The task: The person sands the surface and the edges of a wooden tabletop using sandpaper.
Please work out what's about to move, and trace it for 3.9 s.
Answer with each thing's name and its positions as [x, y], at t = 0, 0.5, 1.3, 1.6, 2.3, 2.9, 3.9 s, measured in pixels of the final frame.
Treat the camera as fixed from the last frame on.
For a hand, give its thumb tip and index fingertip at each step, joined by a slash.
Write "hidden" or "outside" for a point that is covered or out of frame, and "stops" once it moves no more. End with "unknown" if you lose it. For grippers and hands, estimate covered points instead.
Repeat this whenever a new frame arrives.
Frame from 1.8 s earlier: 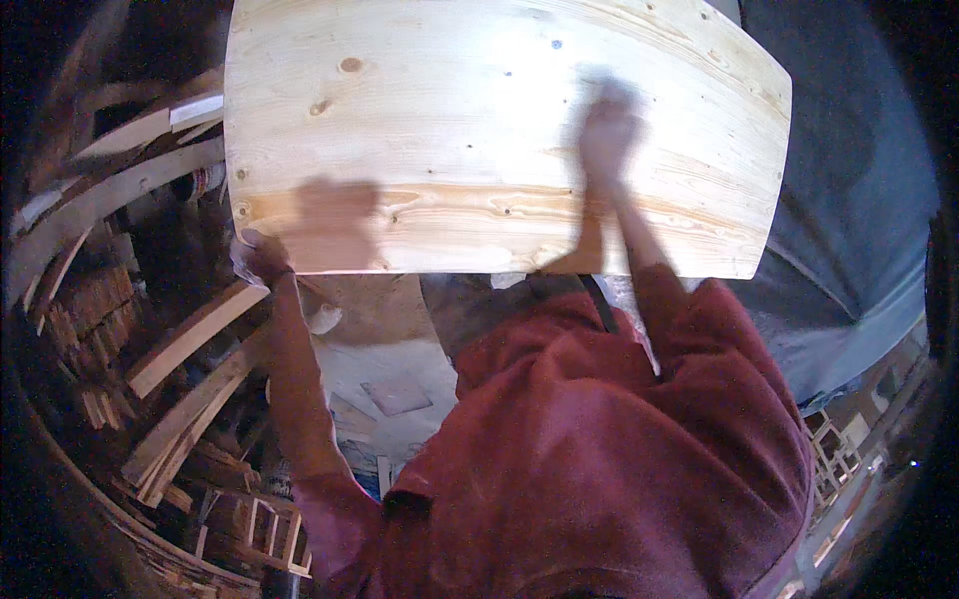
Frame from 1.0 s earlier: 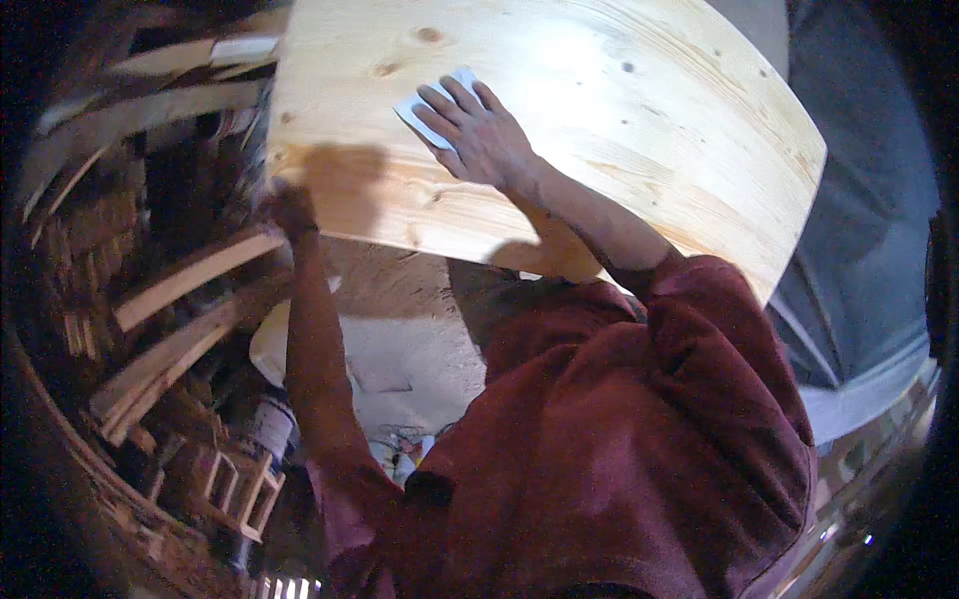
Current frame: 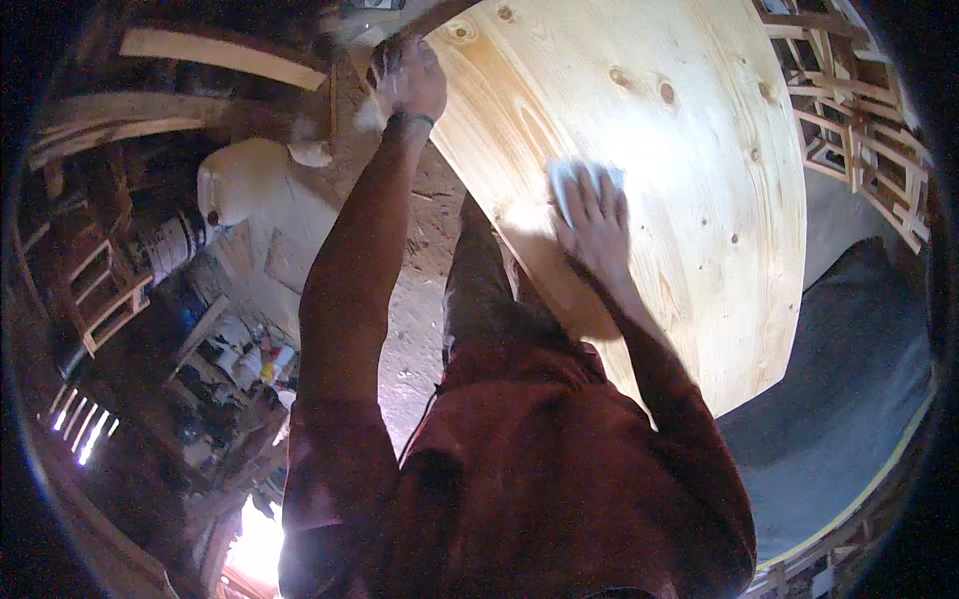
light blue sandpaper sheet: [586, 189] [592, 208] outside outside [549, 18] [533, 26] [525, 35]
left hand: [425, 55]/[418, 43] [414, 60]/[406, 53] [425, 52]/[400, 34] [438, 48]/[397, 25] [428, 49]/[401, 28] stops
right hand: [555, 215]/[565, 177] [586, 229]/[567, 197] [501, 28]/outside outside [544, 53]/[531, 17] [502, 65]/[517, 23] [504, 69]/[505, 40]

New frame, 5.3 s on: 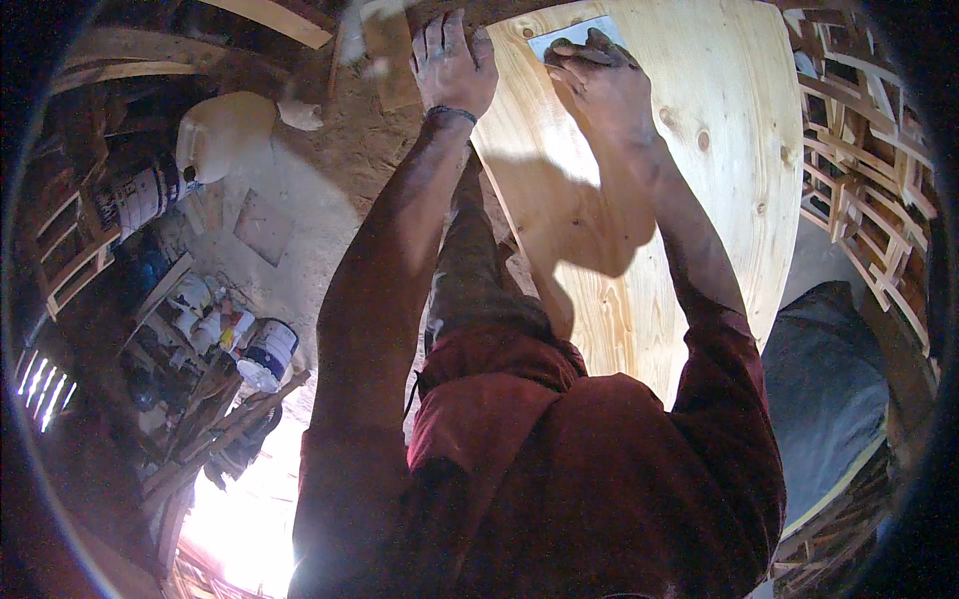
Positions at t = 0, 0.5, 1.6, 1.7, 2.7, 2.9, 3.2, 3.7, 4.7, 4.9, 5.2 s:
light blue sandpaper sheet: [575, 45] [576, 44] [577, 46] [576, 45] [527, 77] [604, 2] [480, 53] outside [461, 81] [452, 47] [471, 104]
left hand: [482, 34]/[459, 12] [480, 34]/[457, 10] [478, 34]/[451, 11] [478, 34]/[450, 11] [470, 38]/[451, 9] [427, 37]/[418, 15] [375, 69]/[391, 51] [371, 126]/[360, 111] [385, 152]/[366, 136] stops
right hand: [557, 67]/[557, 55] [552, 68]/[555, 58] [554, 67]/[553, 59] [553, 68]/[553, 60] [518, 98]/[510, 65] [560, 44]/[553, 11] [486, 80]/[479, 45] [493, 26]/outside [438, 110]/[432, 68] [449, 98]/[441, 53] [454, 144]/[444, 95]

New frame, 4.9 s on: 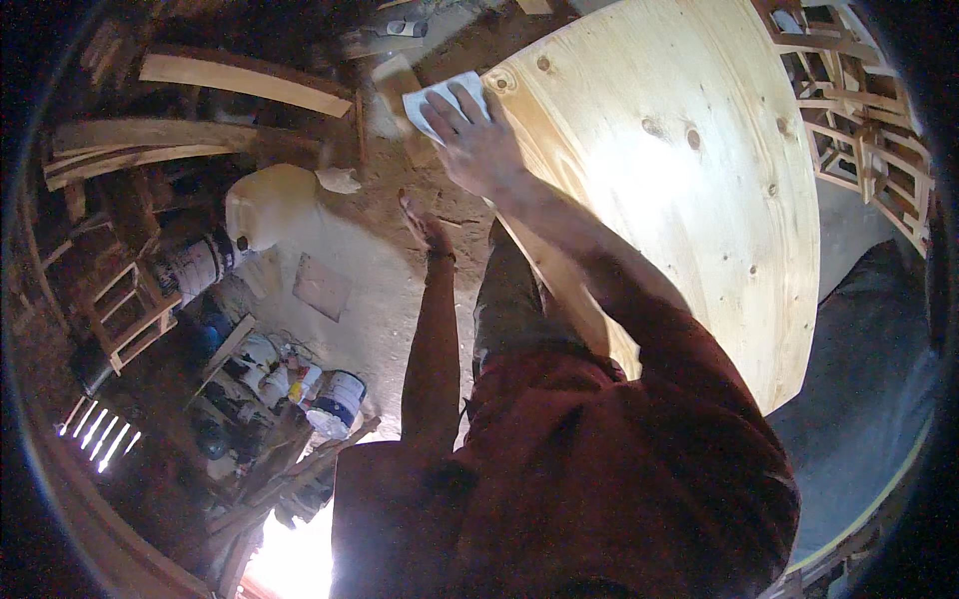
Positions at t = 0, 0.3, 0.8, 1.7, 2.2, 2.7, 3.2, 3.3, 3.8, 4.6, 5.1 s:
light blue sandpaper sheet: [447, 108] [475, 155] outside [561, 88] [578, 69] [694, 40] [707, 92] stops
left hand: [418, 209]/[402, 197] [413, 210]/[396, 200] [500, 119]/[464, 87] [518, 123]/[500, 76] [518, 123]/[500, 74] [606, 130]/[608, 80] [582, 146]/[566, 96] [569, 159]/[555, 109] [571, 128]/[562, 88] [566, 101]/[558, 84] [564, 98]/[557, 80]
right hand: [455, 154]/[439, 115] [469, 195]/[450, 153] [631, 6]/outside [560, 105]/[554, 75] [578, 95]/[565, 64] [664, 56]/[676, 28] [675, 120]/[688, 89] stops

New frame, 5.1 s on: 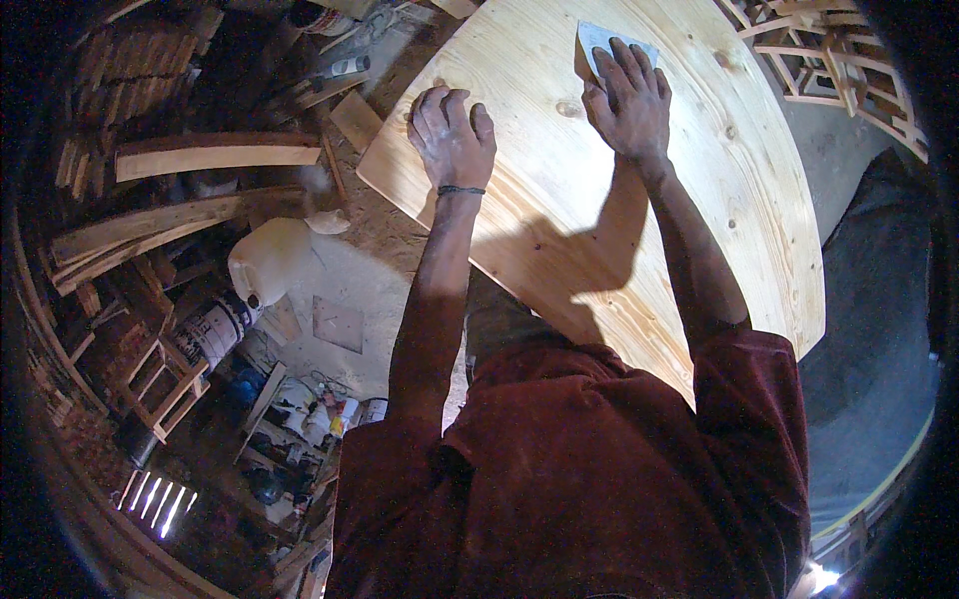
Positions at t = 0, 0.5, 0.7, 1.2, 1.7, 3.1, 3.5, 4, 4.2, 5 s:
left hand: [477, 106]/[463, 93] [476, 107]/[466, 95] [476, 105]/[464, 93] [473, 106]/[466, 96] [468, 121]/[452, 100] [456, 129]/[419, 104] stops

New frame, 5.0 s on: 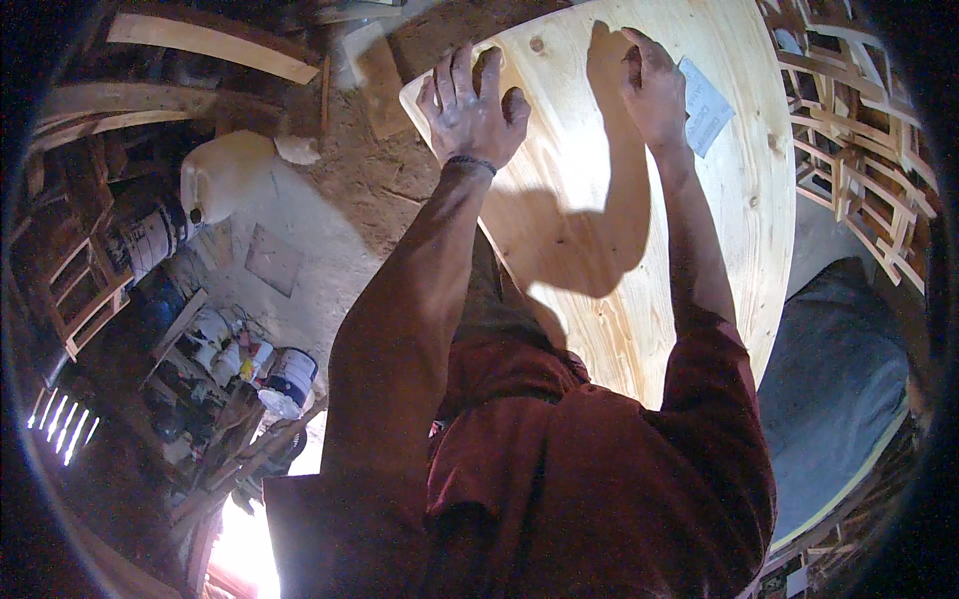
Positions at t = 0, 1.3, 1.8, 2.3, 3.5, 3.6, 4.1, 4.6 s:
light blue sandpaper sheet: [704, 106] [626, 118] [594, 110] [604, 156] [580, 64] stops
left hand: [515, 94]/[493, 54] [544, 111]/[551, 67] [491, 75]/[475, 31] [490, 72]/[472, 32] [493, 63]/[474, 27] [495, 63]/[480, 26] [496, 67]/[466, 31] [495, 67]/[468, 30]
right hand: [622, 65]/[621, 31] [595, 142]/[602, 105] [564, 130]/[564, 98] [569, 159]/[572, 126] [575, 91]/[566, 60] [575, 96]/[568, 65] [583, 98]/[577, 81] [575, 101]/[580, 71]

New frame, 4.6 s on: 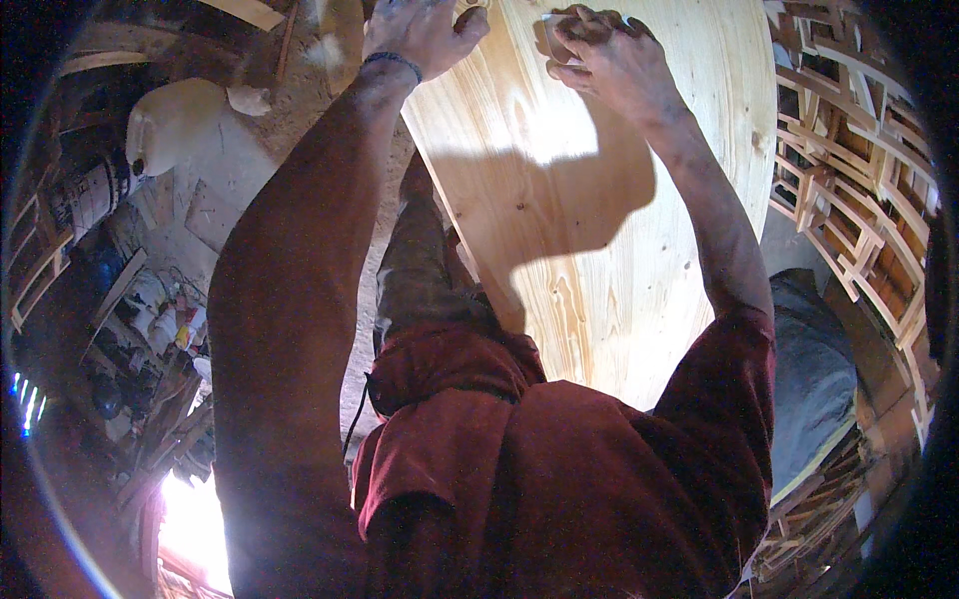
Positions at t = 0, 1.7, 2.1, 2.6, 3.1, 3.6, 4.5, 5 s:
light blue sandpaper sheet: [575, 30] [576, 36] [590, 38] [660, 109] stops
left hand: [478, 14]/outside [475, 16]/outside [474, 12]/outside [481, 32]/outside [523, 82]/[545, 67] [527, 81]/[539, 66] [530, 78]/[535, 63] [513, 215]/[522, 164]
right hand: [558, 62]/[570, 32] [563, 65]/[568, 42] [555, 64]/[561, 34] [625, 118]/[643, 92] [620, 119]/[639, 92] stops

